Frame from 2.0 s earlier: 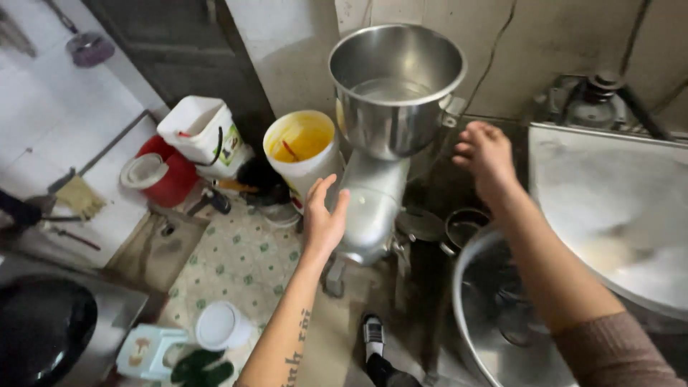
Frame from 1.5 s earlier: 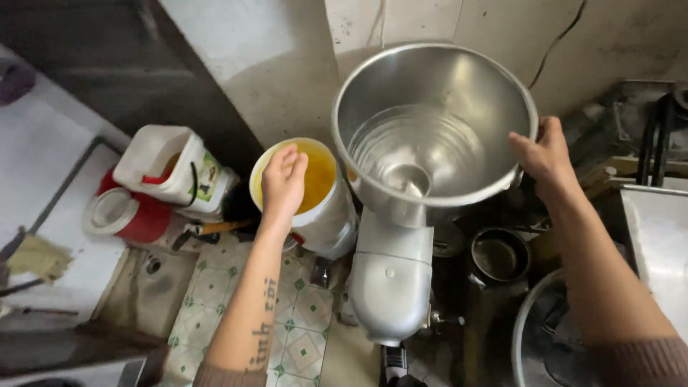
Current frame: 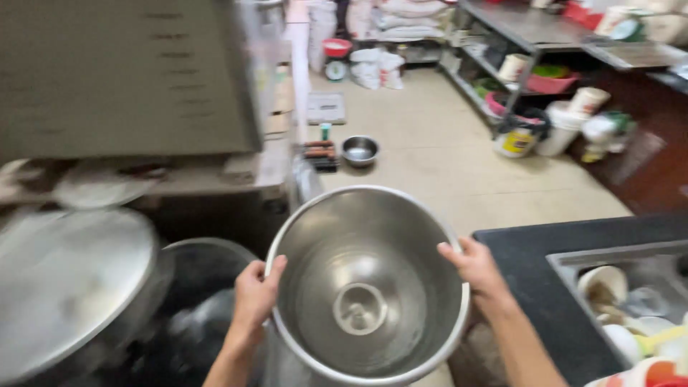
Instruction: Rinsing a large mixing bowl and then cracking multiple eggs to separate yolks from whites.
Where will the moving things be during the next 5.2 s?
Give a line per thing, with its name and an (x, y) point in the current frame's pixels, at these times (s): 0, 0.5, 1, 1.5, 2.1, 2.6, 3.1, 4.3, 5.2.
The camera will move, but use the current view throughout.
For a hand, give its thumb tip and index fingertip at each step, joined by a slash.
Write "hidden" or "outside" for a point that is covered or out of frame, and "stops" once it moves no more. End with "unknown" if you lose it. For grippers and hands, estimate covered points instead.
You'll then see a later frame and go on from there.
large steel mixing bowl: (368, 284) (401, 179) (477, 142) (522, 133) (556, 109) (584, 113) hidden (600, 81) (580, 65)
dark checked cloth: hidden hidden hidden hidden (589, 42) (589, 42) (597, 39) (618, 64) (554, 53)
left hand: (280, 260)/(267, 285) (346, 155)/(337, 168) (432, 117)/(424, 129) (449, 79)/(441, 84) (540, 46)/(542, 48) (562, 26)/(570, 25) (582, 49)/(595, 44) (603, 74)/(620, 69) (549, 58)/(558, 60)
right hand: (440, 249)/(438, 247) (454, 166)/(457, 164) (520, 137)/(524, 135) (556, 104)/(557, 106) (585, 78)/(589, 76) (610, 84)/(609, 87) unknown

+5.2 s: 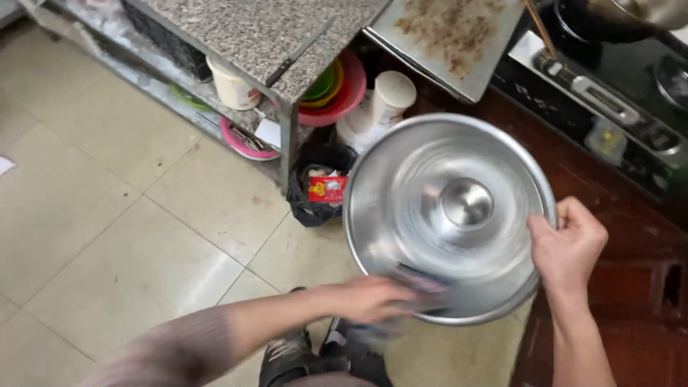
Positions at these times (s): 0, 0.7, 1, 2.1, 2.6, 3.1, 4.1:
large steel mixing bowl: (449, 218) (448, 226) (439, 199) (431, 250) (452, 197) (482, 216) (453, 250)
dark checked cloth: (414, 292) (411, 174) (451, 290) (469, 178) (506, 285) (453, 178) (371, 253)
left hand: (403, 302)/(429, 301) (410, 211)/(429, 194) (441, 301)/(463, 272) (468, 200)/(486, 192) (495, 271)/(512, 269) (456, 224)/(473, 210) (388, 274)/(383, 261)
right hand: (539, 222)/(558, 239) (547, 236)/(573, 257) (525, 208)/(542, 223) (516, 240)/(550, 265) (542, 204)/(556, 222) (579, 206)/(620, 221) (538, 244)/(571, 260)

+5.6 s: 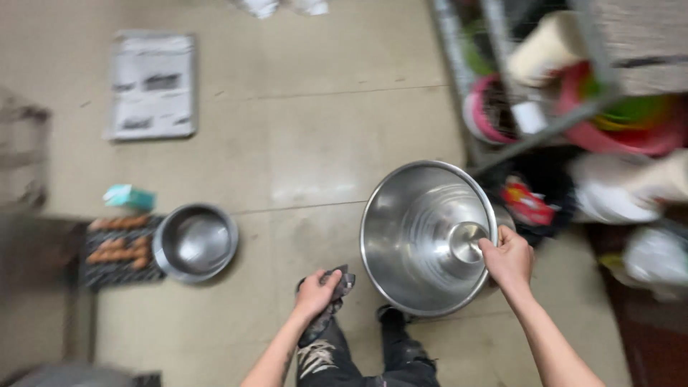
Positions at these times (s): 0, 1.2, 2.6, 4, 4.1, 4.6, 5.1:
large steel mixing bowl: (429, 238) (273, 219) (282, 226) stops
dark checked cloth: (328, 298) (240, 336) (452, 194) (670, 50) (631, 45) (644, 68) hidden
left hand: (339, 271)/(329, 275) (237, 328)/(236, 334) (453, 183)/(445, 198) (673, 5)/(644, 49) (643, 4)/(630, 44) outside/(661, 79) (436, 176)/(422, 173)
right hand: (486, 245)/(496, 253) (312, 237)/(312, 235) (467, 190)/(430, 184) outside/(657, 15) (686, 68)/(605, 53) (675, 33)/(643, 62) outside

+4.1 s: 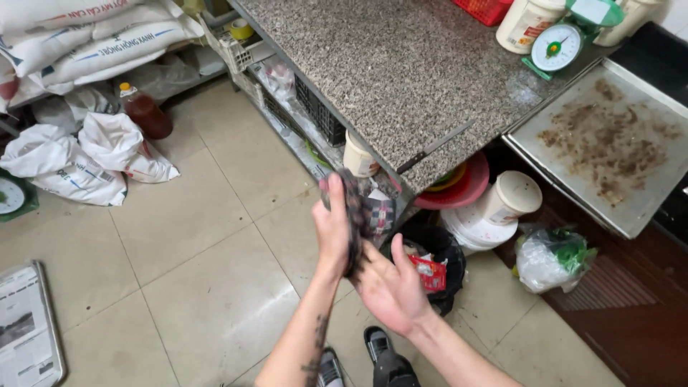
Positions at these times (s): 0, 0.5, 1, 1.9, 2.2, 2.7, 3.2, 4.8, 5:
dark checked cloth: (360, 215) (400, 195) hidden hidden hidden hidden hidden hidden hidden
left hand: (345, 188)/(363, 209) (424, 220)/(407, 215) (281, 385)/(273, 376) outside outside outside outside outside outside
right hand: (402, 230)/(347, 226) (402, 165)/(398, 188) (376, 106)/(384, 94) outside outside outside outside unknown

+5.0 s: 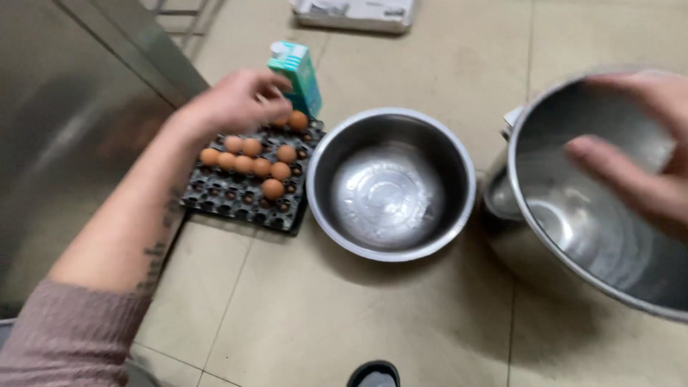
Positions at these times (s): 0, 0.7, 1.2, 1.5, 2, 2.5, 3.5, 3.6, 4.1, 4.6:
brown egg: (287, 154) (287, 154) (310, 135) (327, 120) (564, 199) (569, 228) stops
left hand: (290, 106)/(293, 90) (265, 162)/(263, 158) (292, 151)/(277, 140) (341, 129)/(335, 109) (569, 217)/(593, 186) (547, 254)/(595, 238) stops
right hand: (576, 145)/(592, 83) (552, 175)/(536, 152) (574, 191)/(558, 177) (607, 185)/(584, 177) (601, 244)/(578, 229) (552, 271)/(543, 254) (554, 269)/(545, 259) (553, 270)/(542, 258) stops

